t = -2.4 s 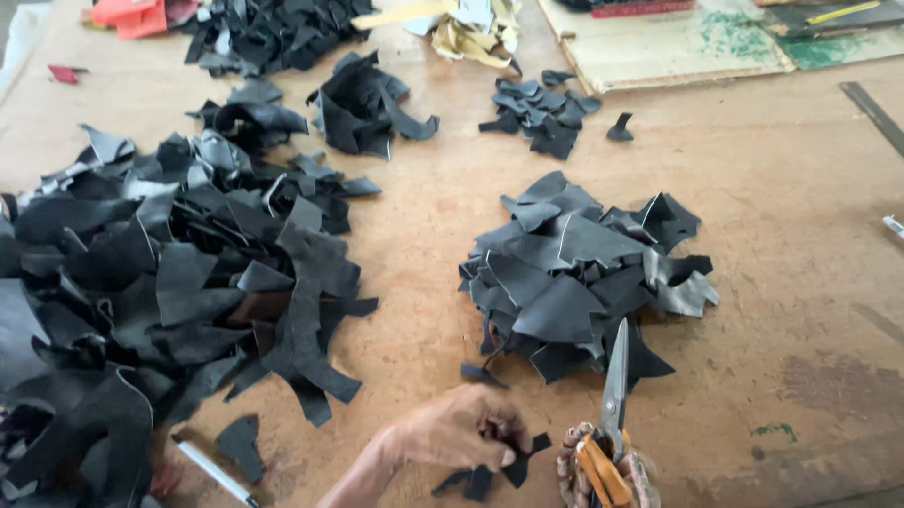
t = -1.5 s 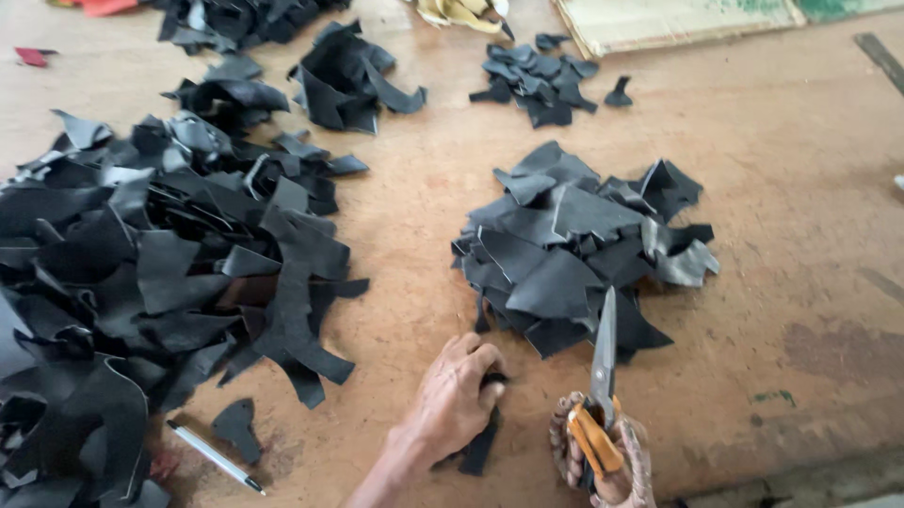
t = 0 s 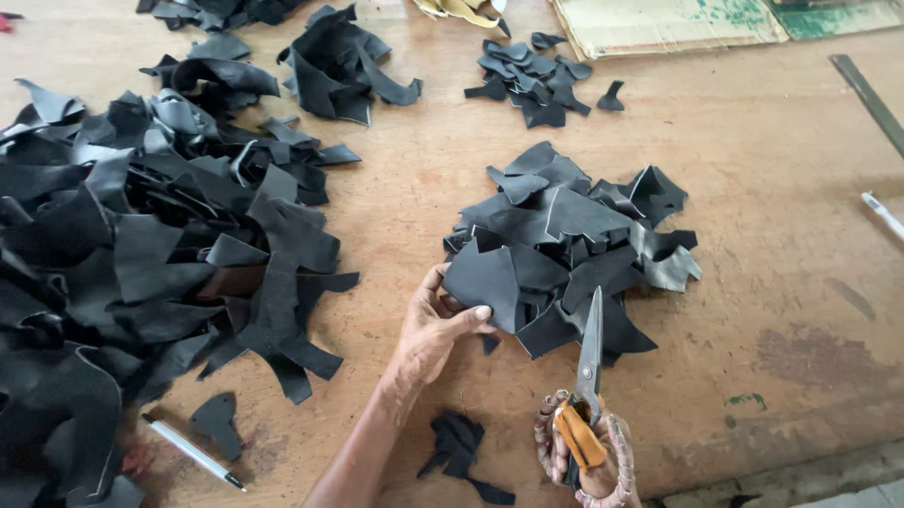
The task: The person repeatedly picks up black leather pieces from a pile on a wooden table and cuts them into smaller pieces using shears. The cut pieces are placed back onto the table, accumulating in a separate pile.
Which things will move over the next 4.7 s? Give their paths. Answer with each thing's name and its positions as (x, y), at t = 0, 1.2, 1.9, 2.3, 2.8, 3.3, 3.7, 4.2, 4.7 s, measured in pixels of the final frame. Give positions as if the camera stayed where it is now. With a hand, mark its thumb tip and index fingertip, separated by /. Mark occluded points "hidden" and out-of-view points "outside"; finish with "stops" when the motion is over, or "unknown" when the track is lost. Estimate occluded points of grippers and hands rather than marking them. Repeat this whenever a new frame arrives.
shears with orange wrapped handles: (585, 405) (505, 369) (502, 360) (502, 358) (509, 354) (511, 353) (512, 356) (513, 363) (520, 352)
broad black leather piece: (483, 282) (425, 284) (427, 284) (424, 285) (429, 282) (427, 279) (429, 278) (430, 278) (436, 283)
left hand: (487, 310)/(470, 271) (442, 296)/(441, 285) (446, 295)/(446, 286) (444, 298)/(443, 286) (446, 295)/(450, 287) (445, 290)/(448, 282) (446, 291)/(449, 280) (448, 293)/(452, 286) (453, 302)/(457, 298)
right hand: (589, 414)/(560, 417) (495, 389)/(489, 376) (483, 393)/(480, 370) (483, 379)/(486, 360) (495, 370)/(490, 362) (494, 368)/(491, 358) (499, 375)/(494, 366) (520, 377)/(498, 374) (505, 364)/(498, 355)

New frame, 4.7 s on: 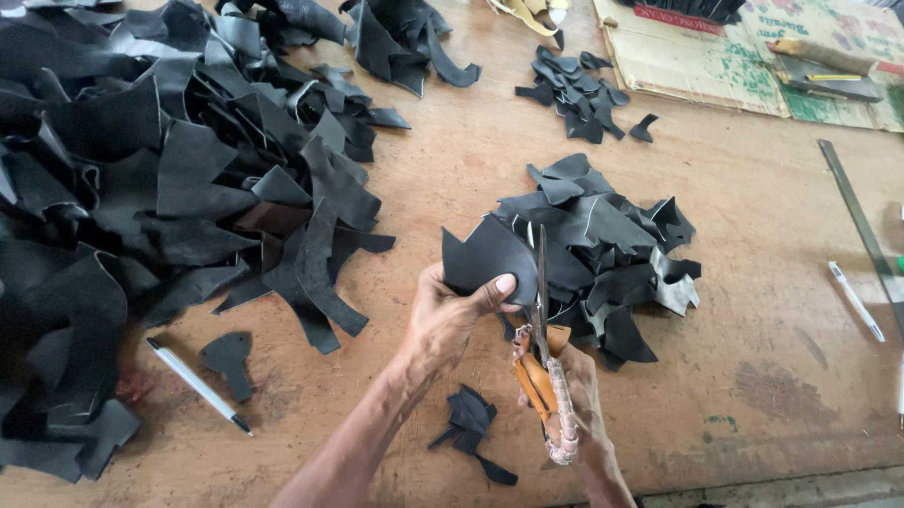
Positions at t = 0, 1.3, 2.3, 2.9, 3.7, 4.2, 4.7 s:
shears with orange wrapped handles: (542, 343) (541, 349) (543, 358) (543, 354) (546, 356) (548, 363) (541, 362)
broad black leather piece: (490, 260) (500, 268) (536, 255) (537, 255) (540, 255) (539, 261) (543, 264)
left hand: (510, 280)/(511, 277) (513, 300)/(516, 304) (510, 284)/(517, 285) (508, 282)/(513, 290) (512, 277)/(514, 286) (506, 284)/(509, 295) (512, 273)/(520, 278)
right hand: (528, 352)/(518, 343) (538, 358)/(522, 347) (523, 380)/(518, 364) (523, 362)/(516, 354) (527, 370)/(521, 361) (535, 379)/(528, 372) (528, 369)/(515, 365)

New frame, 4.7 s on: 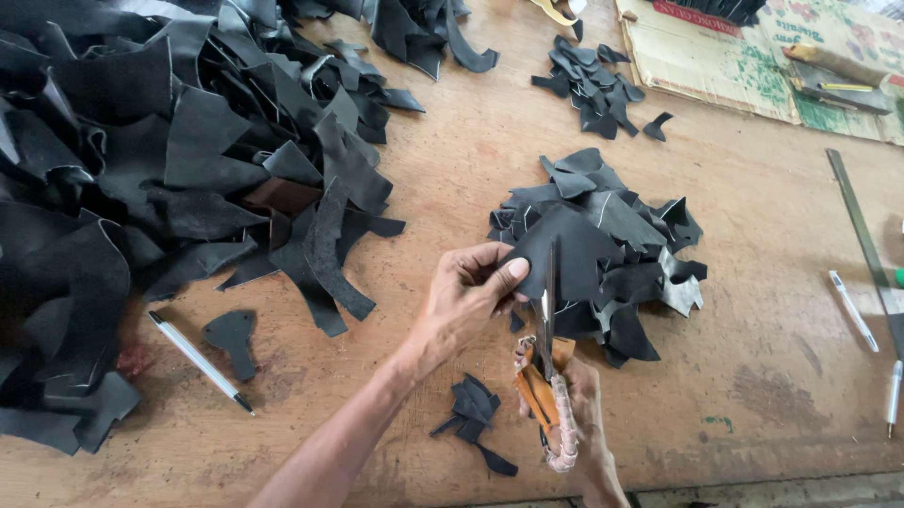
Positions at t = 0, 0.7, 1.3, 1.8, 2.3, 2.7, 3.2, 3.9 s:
shears with orange wrapped handles: (547, 354) (553, 349) (556, 352) (566, 349) (568, 345) (566, 345) (564, 351) (548, 349)
broad black leather piece: (558, 255) (564, 268) (569, 277) (579, 278) (579, 271) (579, 270) (574, 274) (560, 275)
left hand: (526, 263)/(533, 269) (531, 271)/(537, 273) (536, 277)/(533, 273) (543, 284)/(539, 278) (540, 286)/(542, 280) (540, 288)/(545, 283) (540, 291)/(543, 287) (538, 265)/(540, 288)
right hand: (534, 361)/(520, 356) (548, 348)/(531, 348) (548, 352)/(533, 352) (546, 349)/(537, 350) (553, 344)/(535, 346) (577, 352)/(539, 349) (581, 357)/(535, 359) (542, 352)/(527, 364)

